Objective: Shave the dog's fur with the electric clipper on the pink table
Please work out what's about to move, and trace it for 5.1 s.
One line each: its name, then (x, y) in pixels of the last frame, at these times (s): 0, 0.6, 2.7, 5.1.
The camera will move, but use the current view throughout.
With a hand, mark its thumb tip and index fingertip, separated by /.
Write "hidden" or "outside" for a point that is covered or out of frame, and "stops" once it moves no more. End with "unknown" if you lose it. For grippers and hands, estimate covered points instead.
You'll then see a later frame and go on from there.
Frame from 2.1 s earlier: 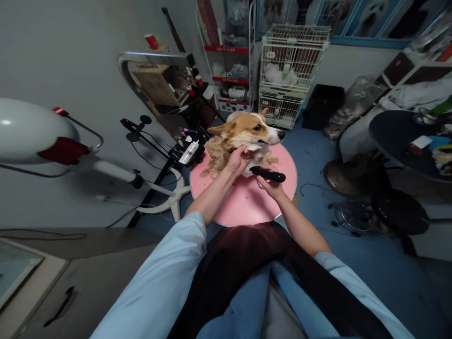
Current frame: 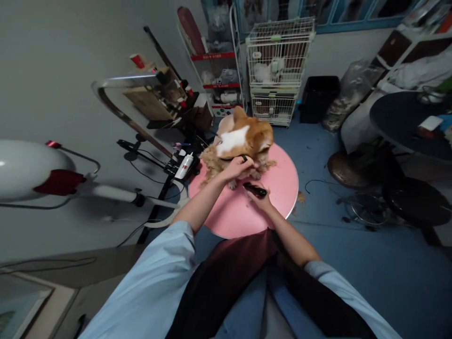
black electric clipper: (256, 190) (253, 186) (231, 175) hidden
tan and white corgi dog: (240, 141) (238, 151) (235, 153) (239, 145)
left hand: (253, 158)/(249, 163) (258, 155)/(255, 160) (257, 169)/(262, 170) (262, 164)/(270, 164)
right hand: (246, 190)/(250, 184) (240, 185)/(248, 177) (225, 174)/(233, 171) unknown

